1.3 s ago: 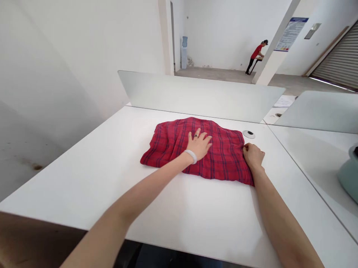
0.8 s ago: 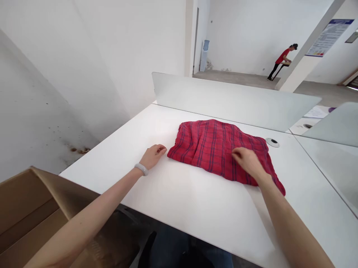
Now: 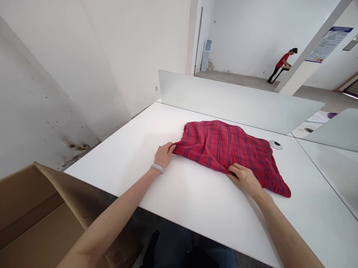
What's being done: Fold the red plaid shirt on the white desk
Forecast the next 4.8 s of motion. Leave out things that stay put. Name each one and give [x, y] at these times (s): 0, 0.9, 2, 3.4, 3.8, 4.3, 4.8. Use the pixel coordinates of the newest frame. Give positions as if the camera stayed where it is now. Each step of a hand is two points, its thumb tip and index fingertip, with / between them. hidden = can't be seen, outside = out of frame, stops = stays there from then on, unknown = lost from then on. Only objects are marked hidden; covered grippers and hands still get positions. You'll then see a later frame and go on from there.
red plaid shirt: [228, 151] [228, 151] [227, 153] [223, 154] stops
left hand: [174, 145]/[175, 151] [173, 148]/[169, 155] [183, 138]/[180, 142] [183, 130]/[180, 134] [187, 124]/[183, 127] [188, 122]/[184, 124] [187, 123]/[184, 123]
right hand: [228, 172]/[229, 176] [233, 175]/[234, 178] [237, 151]/[244, 146] [268, 151]/[270, 157] [262, 143]/[265, 147] [264, 141]/[268, 145] [263, 142]/[263, 144]

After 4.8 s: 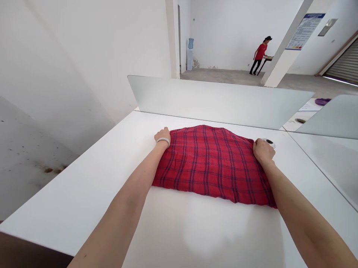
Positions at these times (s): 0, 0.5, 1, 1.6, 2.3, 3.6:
red plaid shirt: [213, 163] [211, 162] [211, 163] [212, 164] [214, 174] [217, 193]
left hand: [169, 131]/[167, 132] [150, 157]/[148, 164] [152, 176]/[149, 184] [148, 176]/[146, 183] [144, 187]/[139, 193] [153, 178]/[147, 183]
right hand: [255, 142]/[255, 144] [283, 181]/[281, 184] [290, 206]/[289, 211] [296, 204]/[295, 208] [306, 223]/[305, 227] [304, 222]/[306, 229]

